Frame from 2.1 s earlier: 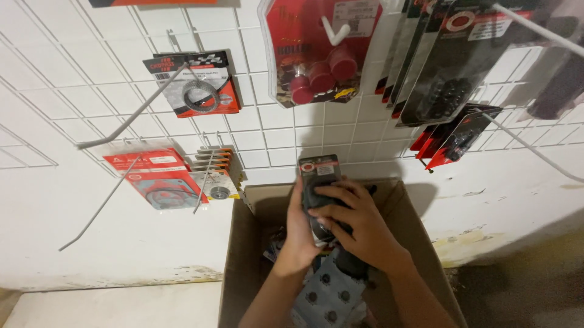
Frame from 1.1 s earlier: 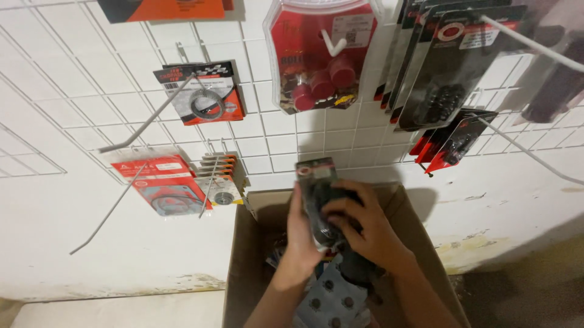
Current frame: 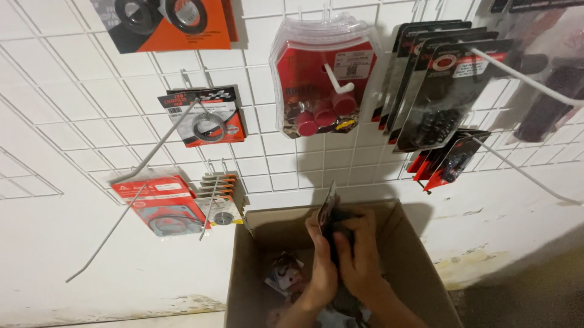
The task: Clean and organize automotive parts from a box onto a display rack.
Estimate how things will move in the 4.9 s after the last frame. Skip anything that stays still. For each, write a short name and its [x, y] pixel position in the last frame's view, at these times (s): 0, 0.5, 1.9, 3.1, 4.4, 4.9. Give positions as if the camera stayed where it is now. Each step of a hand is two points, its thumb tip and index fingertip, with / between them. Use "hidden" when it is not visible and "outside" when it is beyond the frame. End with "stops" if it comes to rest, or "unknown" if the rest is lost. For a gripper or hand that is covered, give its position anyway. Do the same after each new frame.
black carded blister pack with white back: [327, 219] [328, 224] [309, 213] [338, 233] [337, 241] [340, 235]
dark gray cleaning cloth: [345, 244] [357, 257] [377, 254] [358, 231] [361, 244] [371, 251]
left hand: [318, 237]/[330, 205] [303, 226]/[328, 206] [280, 206]/[315, 187] [314, 217]/[331, 204] [316, 215]/[332, 204] [319, 217]/[341, 196]
right hand: [338, 238]/[340, 226] [351, 226]/[357, 211] [372, 224]/[370, 206] [348, 232]/[333, 215] [353, 240]/[341, 223] [365, 243]/[343, 231]

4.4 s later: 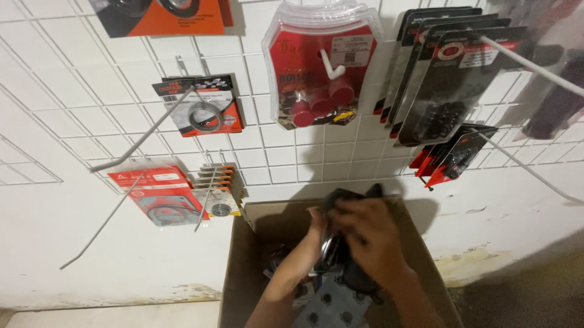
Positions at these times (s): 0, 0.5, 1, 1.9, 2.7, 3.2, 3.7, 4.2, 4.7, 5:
black carded blister pack with white back: [332, 235] [334, 230] [335, 226] [320, 211] [320, 218] [287, 214] [277, 220] [326, 220] stops
dark gray cleaning cloth: [356, 239] [365, 247] [381, 246] [358, 234] [336, 272] [328, 252] [336, 254] [327, 262] [329, 256] [326, 266]
left hand: [310, 209]/[329, 198] [312, 211]/[337, 189] [346, 254]/[334, 195] [333, 219]/[316, 195] [309, 219]/[305, 194] [304, 218]/[306, 208] [306, 222]/[310, 212] [312, 223]/[317, 211] stops
right hand: [349, 234]/[336, 217] [361, 238]/[338, 225] [377, 235]/[353, 221] [348, 218]/[357, 191] [318, 274]/[307, 251] [316, 247]/[310, 226] [318, 239]/[322, 217] [320, 260]/[305, 243] [320, 255]/[306, 238] [325, 266]/[298, 248]

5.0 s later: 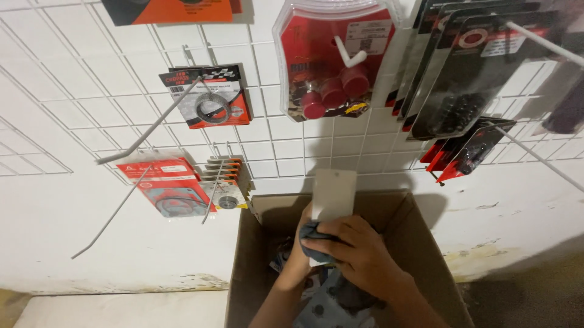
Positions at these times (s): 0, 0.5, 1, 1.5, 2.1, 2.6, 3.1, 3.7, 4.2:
black carded blister pack with white back: [332, 214] [337, 224] [327, 227] [339, 236] [318, 209] [289, 206] [286, 206] [313, 213] [331, 217]
dark gray cleaning cloth: [333, 260] [352, 251] [379, 234] [373, 228] [356, 254] [354, 260] [346, 259] [359, 252] [347, 260]
left hand: [320, 218]/[327, 206] [331, 214]/[346, 211] [321, 211]/[339, 217] [337, 219]/[353, 233] [328, 220]/[345, 220] [302, 244]/[314, 237] [297, 254]/[306, 242] [317, 221]/[320, 203] [320, 205]/[334, 202]
right hand: [332, 260]/[305, 241] [354, 244]/[326, 221] [381, 219]/[362, 190] [377, 225]/[360, 201] [358, 248]/[332, 227] [349, 256]/[333, 230] [349, 257]/[329, 233] [358, 238]/[337, 212] [350, 262]/[322, 248]

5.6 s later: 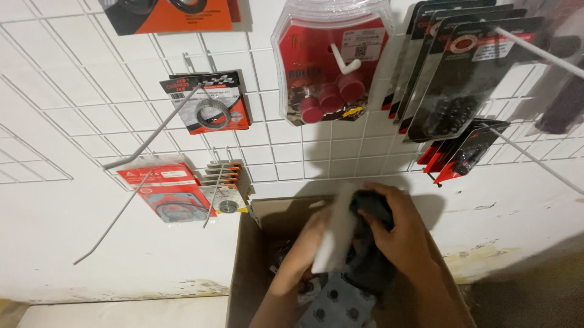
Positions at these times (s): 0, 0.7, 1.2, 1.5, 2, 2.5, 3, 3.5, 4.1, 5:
black carded blister pack with white back: [336, 230] [327, 220] [322, 213] [326, 215] [337, 216] [333, 222] [350, 233] [343, 233] [335, 224] [288, 220]
dark gray cleaning cloth: [370, 239] [371, 239] [355, 269] [358, 261] [344, 252] [358, 254] [369, 253] [378, 238] [375, 252] [360, 268]
left hand: [325, 219]/[330, 207] [337, 212]/[350, 216] [324, 215]/[329, 202] [321, 224]/[320, 206] [325, 222]/[328, 207] [331, 226]/[323, 206] [347, 216]/[358, 200] [343, 215]/[354, 203] [329, 212]/[343, 214] [317, 220]/[323, 210]
right hand: [364, 216]/[368, 186] [375, 230]/[354, 210] [360, 271]/[335, 257] [353, 256]/[338, 240] [348, 256]/[324, 232] [362, 239]/[342, 219] [370, 231]/[355, 209] [376, 216]/[372, 195] [373, 240]/[354, 219] [357, 263]/[337, 238]

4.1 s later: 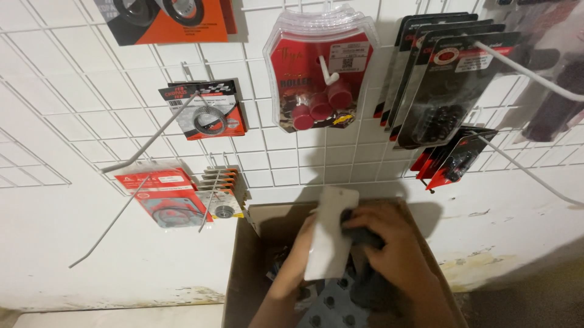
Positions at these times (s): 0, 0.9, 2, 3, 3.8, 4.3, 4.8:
black carded blister pack with white back: [330, 233] [285, 229] [313, 229] [316, 223] [324, 232] [343, 251] [336, 248]
dark gray cleaning cloth: [369, 261] [354, 276] [365, 234] [360, 228] [345, 229] [356, 222] [360, 221]
left hand: [325, 221]/[338, 223] [313, 229]/[320, 220] [309, 215]/[310, 199] [315, 227]/[314, 209] [313, 235]/[317, 219] [340, 228]/[354, 221] [333, 225]/[351, 220]
right hand: [366, 248]/[348, 228] [351, 271]/[331, 247] [360, 217]/[374, 203] [388, 205]/[376, 206] [354, 246]/[348, 231] [361, 239]/[353, 225] [371, 232]/[362, 215]

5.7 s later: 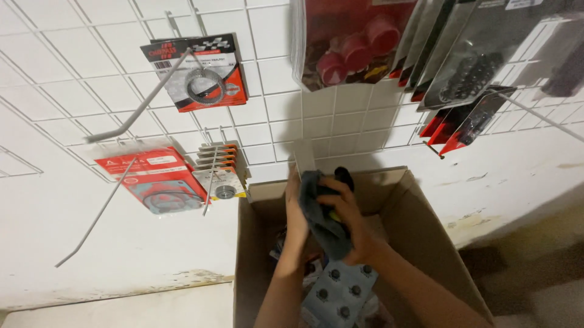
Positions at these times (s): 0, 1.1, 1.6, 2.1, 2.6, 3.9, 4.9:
black carded blister pack with white back: [308, 178] [349, 183] [355, 193] [348, 197] [353, 204] [323, 189] [356, 209]
dark gray cleaning cloth: [324, 214] [393, 170] [362, 184] [353, 189] [369, 180] [340, 228] [361, 188]
left hand: [293, 176]/[296, 161] [344, 187]/[330, 160] [351, 182]/[341, 169] [340, 177]/[333, 176] [323, 184]/[360, 173] [283, 175]/[316, 174] [335, 188]/[355, 179]
right hand: [319, 229]/[312, 201] [394, 171]/[407, 144] [365, 200]/[361, 178] [354, 206]/[346, 177] [370, 198]/[363, 179] [341, 250]/[327, 233] [372, 208]/[355, 181]

